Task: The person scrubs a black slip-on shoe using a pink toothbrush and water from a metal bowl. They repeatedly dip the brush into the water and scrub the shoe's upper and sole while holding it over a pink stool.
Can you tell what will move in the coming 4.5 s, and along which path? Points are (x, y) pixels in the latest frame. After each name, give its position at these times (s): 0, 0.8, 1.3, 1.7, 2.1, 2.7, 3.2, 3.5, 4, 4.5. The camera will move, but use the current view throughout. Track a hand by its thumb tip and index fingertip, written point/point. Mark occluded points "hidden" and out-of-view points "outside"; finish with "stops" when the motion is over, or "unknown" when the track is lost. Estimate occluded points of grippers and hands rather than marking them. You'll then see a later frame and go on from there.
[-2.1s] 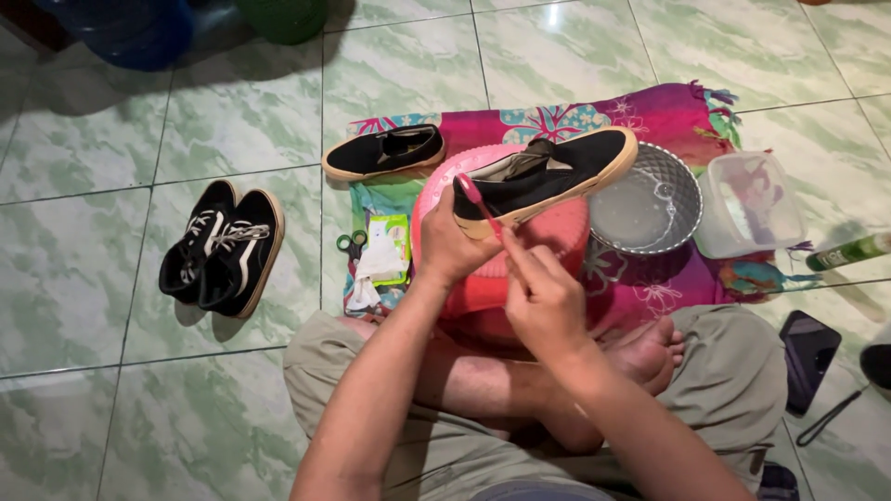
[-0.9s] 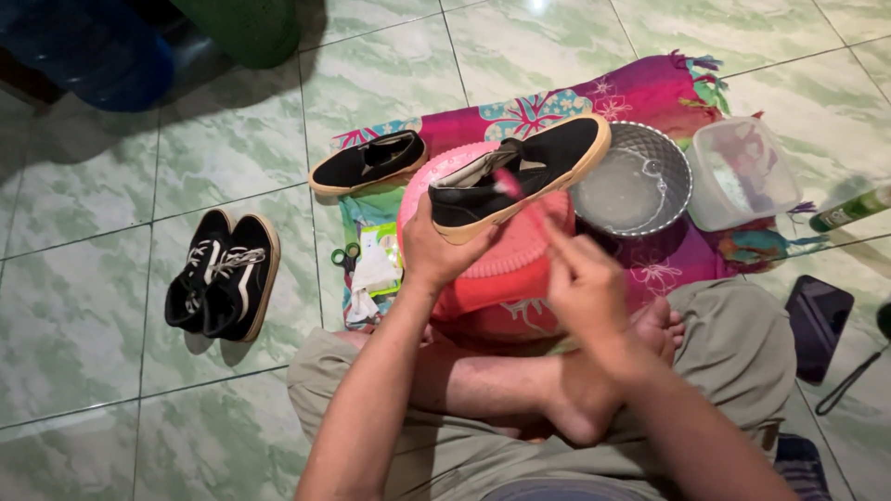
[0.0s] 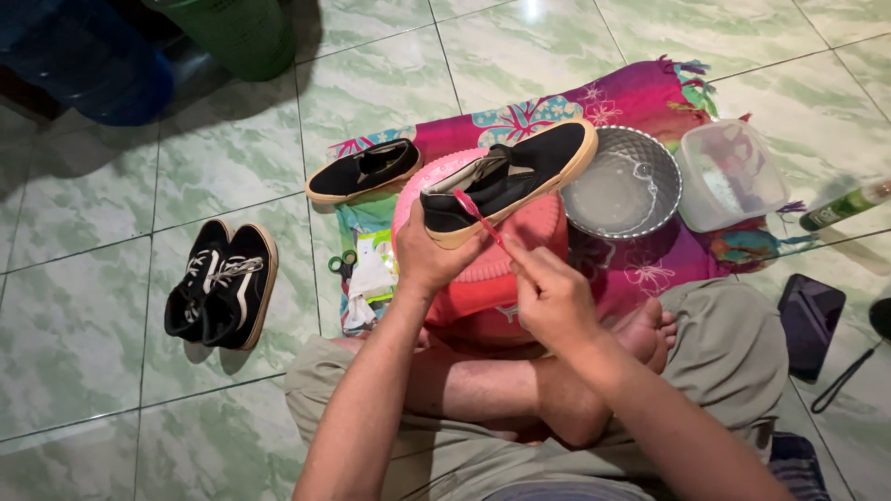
pink toothbrush: (491, 231) (511, 224) (468, 226) (451, 226) (509, 228) (517, 223) (556, 210) (531, 240) (633, 193) (645, 208)
right hand: (519, 262)/(502, 241) (561, 268)/(530, 243) (517, 243)/(490, 237) (498, 247)/(463, 230) (557, 258)/(523, 242) (542, 252)/(524, 233) (582, 243)/(568, 224) (557, 273)/(543, 248) (638, 212)/(642, 211) (654, 231)/(660, 224)

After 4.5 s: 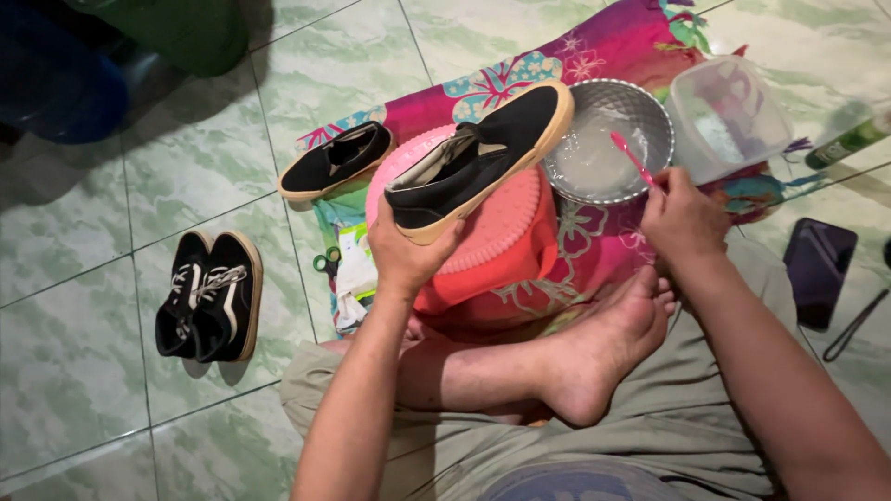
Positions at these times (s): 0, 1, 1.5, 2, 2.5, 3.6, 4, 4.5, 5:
pink toothbrush: (640, 168) (656, 161) (427, 213) (477, 199) (516, 192) (558, 163) (565, 147) (464, 205) (474, 201)
right hand: (651, 192)/(658, 183) (662, 187)/(672, 175) (461, 225)/(449, 217) (504, 229)/(492, 221) (541, 215)/(535, 208) (598, 167)/(583, 170) (599, 147)/(593, 146) (496, 196)/(493, 195) (503, 196)/(501, 195)

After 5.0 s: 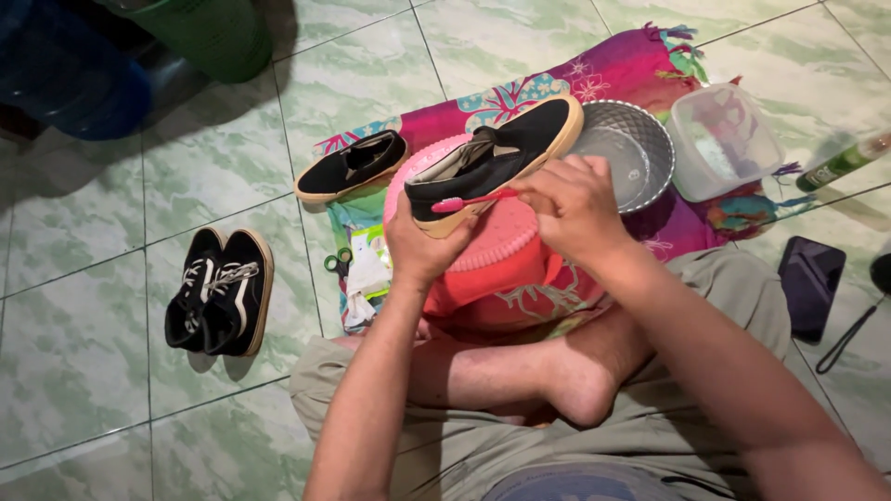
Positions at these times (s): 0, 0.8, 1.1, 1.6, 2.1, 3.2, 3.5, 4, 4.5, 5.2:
black slip-on shoe: (494, 161) (498, 161) (495, 161) (495, 162) (495, 164) (496, 165) (499, 165) (494, 165) (493, 164) (439, 220)
pink toothbrush: (487, 196) (457, 201) (442, 206) (546, 179) (542, 196) (586, 142) (512, 189) (514, 197) (489, 223) (653, 211)
left hand: (476, 217)/(428, 193) (481, 219)/(430, 193) (474, 218)/(428, 195) (480, 215)/(429, 192) (482, 217)/(430, 193) (474, 218)/(430, 194) (483, 221)/(431, 195) (480, 216)/(428, 188) (480, 217)/(430, 190) (380, 153)/(417, 146)
right hand: (515, 193)/(514, 192) (494, 215)/(483, 207) (475, 231)/(462, 220) (562, 206)/(558, 199) (585, 204)/(571, 202) (642, 137)/(617, 135) (543, 204)/(533, 195) (537, 217)/(530, 210) (512, 243)/(505, 232) (645, 237)/(657, 224)

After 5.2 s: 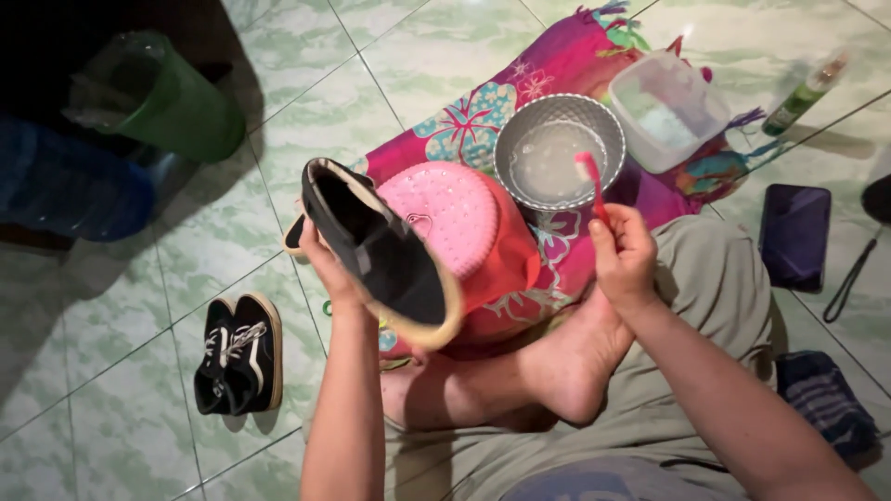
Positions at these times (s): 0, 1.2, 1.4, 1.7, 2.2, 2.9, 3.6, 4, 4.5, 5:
black slip-on shoe: (381, 256) (400, 227) (408, 225) (411, 227) (348, 229) (386, 193) (396, 194) stops
pink toothbrush: (599, 195) (593, 157) (590, 170) (594, 174) (581, 171) (593, 142) (449, 196) (393, 228) (389, 237) (416, 231)
left hand: (311, 207)/(348, 191) (347, 206)/(342, 185) (348, 197)/(332, 180) (490, 312)/(380, 274) (278, 292)/(291, 250) (329, 224)/(293, 211) (331, 229)/(310, 211) (318, 229)/(295, 205) (313, 235)/(303, 203) (322, 225)/(317, 200)
right hand: (598, 222)/(606, 207) (604, 169)/(598, 165) (605, 179)/(601, 180) (609, 183)/(606, 185) (598, 182)/(598, 186) (611, 164)/(608, 164) (484, 210)/(469, 200) (435, 233)/(413, 227) (430, 242)/(404, 236) (451, 242)/(431, 233)

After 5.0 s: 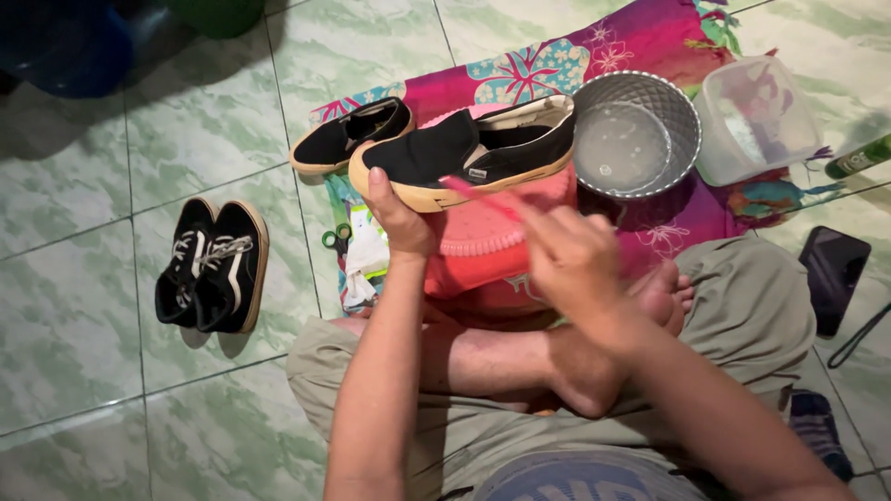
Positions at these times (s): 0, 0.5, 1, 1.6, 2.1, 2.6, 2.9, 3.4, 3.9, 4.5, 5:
pink toothbrush: (491, 202) (462, 200) (464, 192) (451, 194) (424, 196) (463, 181) (444, 175) (486, 127) (502, 162) (498, 211) (557, 185)
left hand: (385, 166)/(382, 134) (382, 166)/(381, 134) (361, 168)/(365, 126) (356, 173)/(354, 131) (360, 171)/(369, 130) (365, 169)/(375, 129) (369, 168)/(376, 129) (369, 168)/(374, 133) (367, 167)/(377, 133) (404, 160)/(435, 132) (394, 153)/(428, 140)
right hand: (527, 224)/(511, 209) (498, 230)/(482, 210) (497, 229)/(472, 205) (491, 227)/(462, 203) (464, 229)/(434, 208) (498, 225)/(473, 190) (482, 203)/(450, 182) (530, 155)/(498, 139) (543, 196)/(515, 170) (537, 227)/(514, 215) (593, 197)/(574, 186)

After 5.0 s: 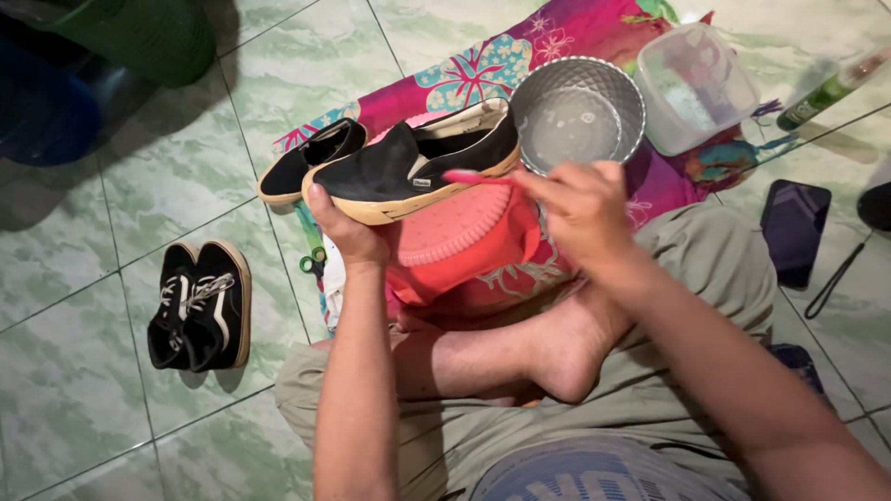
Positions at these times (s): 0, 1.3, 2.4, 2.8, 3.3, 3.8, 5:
black slip-on shoe: (414, 163) (409, 152) (404, 155) (395, 161) (401, 164) (395, 164) (402, 168)
pink toothbrush: (500, 180) (612, 138) (623, 139) (618, 162) (458, 196) (493, 171) (469, 161)
left hand: (320, 176)/(354, 157) (312, 171)/(343, 147) (310, 171)/(341, 148) (294, 178)/(322, 166) (307, 177)/(325, 162) (304, 179)/(325, 165) (311, 184)/(329, 165)
right hand: (537, 185)/(515, 178) (629, 166)/(627, 149) (644, 159)/(642, 148) (640, 178)/(637, 168) (492, 206)/(488, 196) (518, 183)/(513, 175) (497, 156)/(496, 152)

